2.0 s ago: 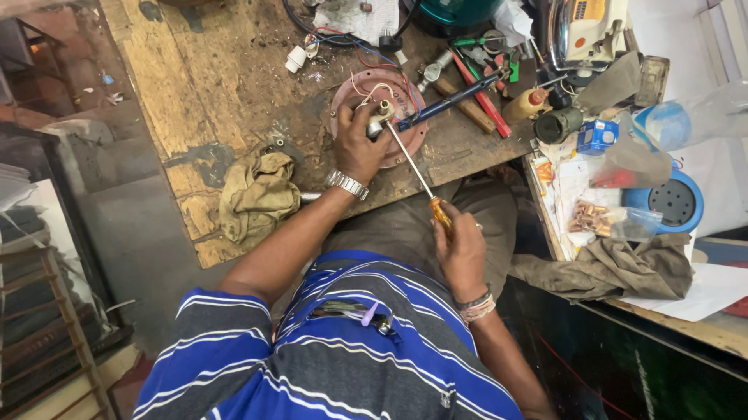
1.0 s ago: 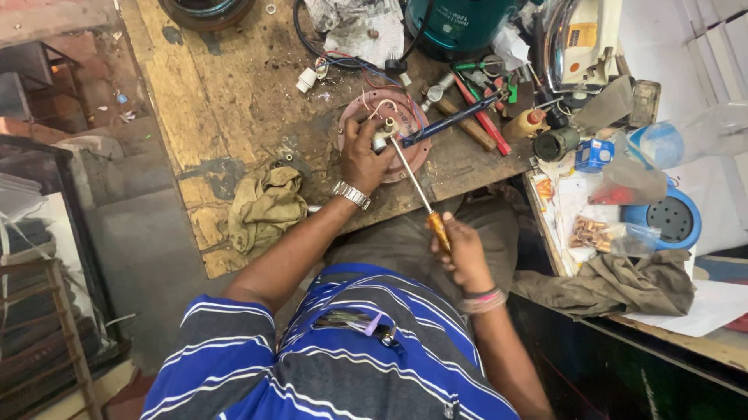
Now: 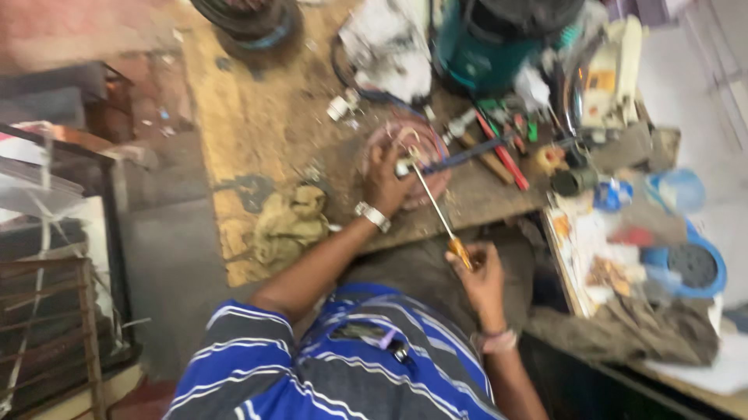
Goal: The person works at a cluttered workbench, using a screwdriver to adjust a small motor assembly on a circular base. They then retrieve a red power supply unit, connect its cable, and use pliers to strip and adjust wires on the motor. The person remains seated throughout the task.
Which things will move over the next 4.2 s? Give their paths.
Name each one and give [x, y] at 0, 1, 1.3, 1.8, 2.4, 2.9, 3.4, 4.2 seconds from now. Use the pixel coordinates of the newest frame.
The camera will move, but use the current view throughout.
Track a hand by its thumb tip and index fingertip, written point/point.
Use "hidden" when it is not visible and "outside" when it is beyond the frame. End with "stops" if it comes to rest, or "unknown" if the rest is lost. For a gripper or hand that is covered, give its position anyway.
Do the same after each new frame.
orange-handled screwdriver: [443, 219] [439, 223] [443, 218] [438, 225] [442, 229] [440, 225] [437, 227] [462, 191]
left hand: [416, 173]/[401, 145] [417, 171]/[406, 154] [416, 170]/[406, 152] [417, 171]/[410, 151] [414, 175]/[408, 152] [415, 173]/[410, 153] [414, 180]/[408, 153] [394, 166]/[388, 154]
right hand: [453, 257]/[466, 252] [460, 243]/[447, 256] [458, 249]/[466, 242] [451, 249]/[437, 251] [465, 250]/[445, 252] [446, 258]/[457, 248] [462, 248]/[446, 254] [471, 206]/[477, 190]

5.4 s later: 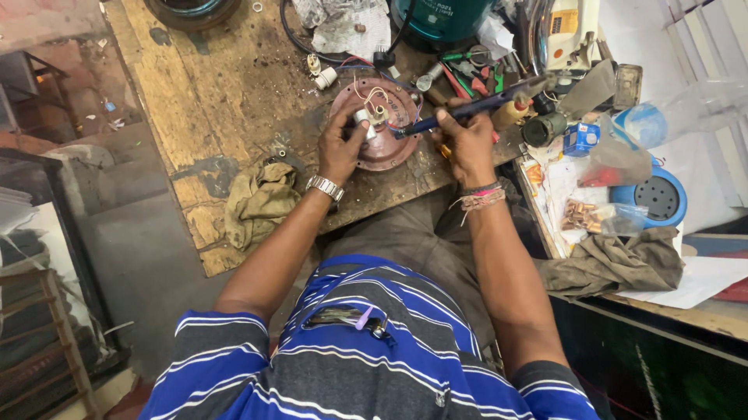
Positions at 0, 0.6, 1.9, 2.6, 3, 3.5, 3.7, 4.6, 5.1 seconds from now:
dark blue fan downrod: [470, 108] [477, 99] [515, 67] [481, 44] [452, 48] [401, 40] [417, 39] [394, 61] [388, 69]
left hand: [368, 121]/[362, 102] [396, 132]/[389, 127] [392, 122]/[383, 79] [394, 124]/[386, 118] [391, 144]/[391, 123] [374, 131]/[357, 98] [370, 130]/[358, 96] [362, 132]/[368, 104] [250, 144]/[249, 139]
right hand: [440, 112]/[452, 103] [451, 101]/[457, 96] [485, 61]/[499, 62] [446, 75]/[460, 45] [423, 88]/[425, 61] [388, 72]/[386, 48] [387, 29]/[396, 60] [364, 52]/[379, 79] [401, 190]/[407, 185]

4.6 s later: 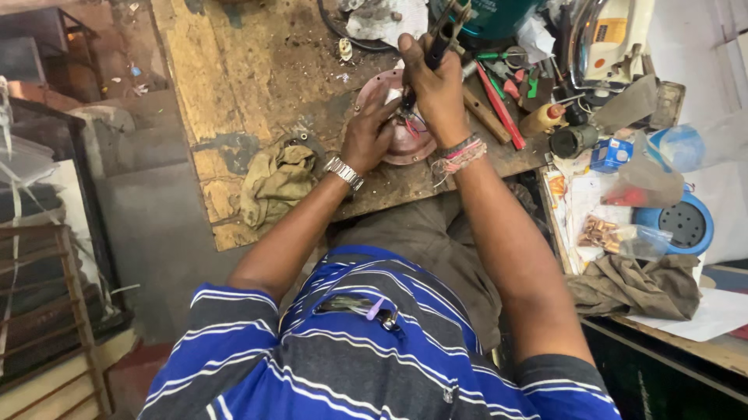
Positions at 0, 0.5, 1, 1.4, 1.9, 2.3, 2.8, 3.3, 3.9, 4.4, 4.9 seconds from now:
dark blue fan downrod: [434, 56] [427, 64] [427, 64] [427, 64] [427, 64] [427, 64] [420, 59] [420, 58] [385, 33] [386, 34] [396, 34]
left hand: [388, 125]/[398, 97] [274, 125]/[274, 120] [290, 167]/[270, 145] [293, 153]/[295, 149] [354, 171]/[358, 155] [416, 111]/[395, 53] [423, 93]/[419, 69] [423, 95]/[419, 75] [397, 60]/[396, 49] [397, 65]/[397, 54] [405, 72]/[399, 55]
right hand: [403, 43]/[415, 73] [421, 188]/[427, 184] [391, 207]/[391, 199] [386, 207]/[386, 198] [378, 172]/[382, 160] [435, 132]/[439, 128] [422, 120]/[424, 116] [422, 116]/[424, 112] [412, 113]/[417, 110] [399, 107]/[407, 106] [404, 109]/[412, 106]

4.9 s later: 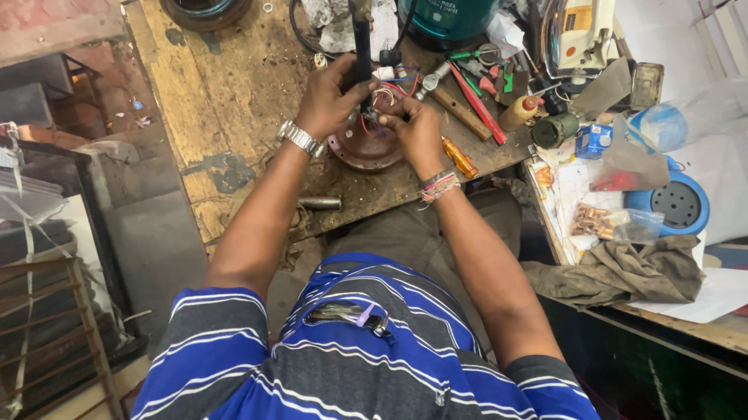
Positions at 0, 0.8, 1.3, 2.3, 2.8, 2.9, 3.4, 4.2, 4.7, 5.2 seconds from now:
dark blue fan downrod: [362, 49] [369, 56] [345, 41] [301, 34] [302, 40] [324, 43] [333, 44] [333, 44] [327, 48] [331, 55]
round reddish-brown fan motor: [370, 125] [377, 130] [367, 122] [344, 113] [342, 117] [347, 124] [354, 125] [349, 125] stops
left hand: [375, 85]/[369, 69] [379, 95]/[376, 80] [362, 72]/[364, 65] [315, 41]/[312, 41] [323, 57]/[319, 49] [338, 71]/[335, 61] [348, 69]/[347, 65] [349, 76]/[345, 66] [344, 78]/[339, 61] [348, 81]/[334, 64]
right hand: [382, 119]/[389, 116] [385, 128]/[389, 126] [404, 121]/[407, 122] [384, 127]/[385, 126] [377, 146]/[378, 143] [374, 152]/[376, 149] [397, 149]/[404, 141] [348, 124]/[350, 83] [341, 124]/[346, 82] [412, 134]/[414, 124]

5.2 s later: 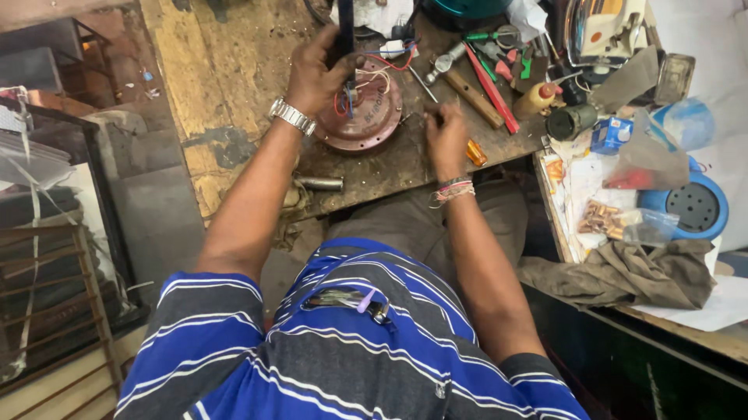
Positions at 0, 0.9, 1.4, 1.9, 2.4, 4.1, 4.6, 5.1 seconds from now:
dark blue fan downrod: [346, 28] [343, 18] [348, 23] [355, 17] [349, 13] [402, 42] [393, 16] [382, 21]
round reddish-brown fan motor: [356, 107] [355, 105] [353, 110] [353, 111] [354, 102] [391, 91] stops
left hand: [362, 57]/[348, 38] [361, 57]/[350, 37] [364, 62]/[352, 46] [365, 61]/[356, 35] [363, 60]/[351, 46] [407, 64]/[399, 36] [406, 63]/[394, 58] [402, 58]/[391, 48]
right hand: [423, 119]/[426, 109] [405, 125]/[405, 113] [369, 104]/[373, 93] [357, 106]/[361, 99] [358, 102]/[365, 94] [314, 157]/[305, 141] [321, 150]/[316, 139] [410, 96]/[414, 86]

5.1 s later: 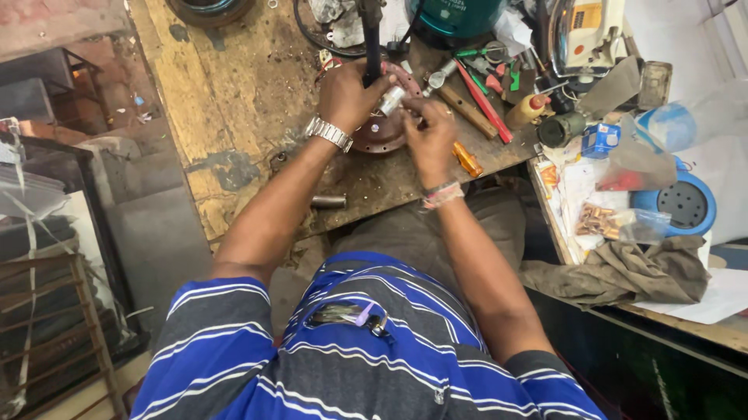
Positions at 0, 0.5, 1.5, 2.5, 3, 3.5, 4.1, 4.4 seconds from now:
right hand: [404, 114]/[408, 104] [386, 108]/[391, 99] [388, 104]/[393, 101] [386, 107]/[392, 100] [384, 105]/[392, 101] [384, 102]/[390, 91] [387, 103]/[396, 88] [397, 97]/[412, 77]

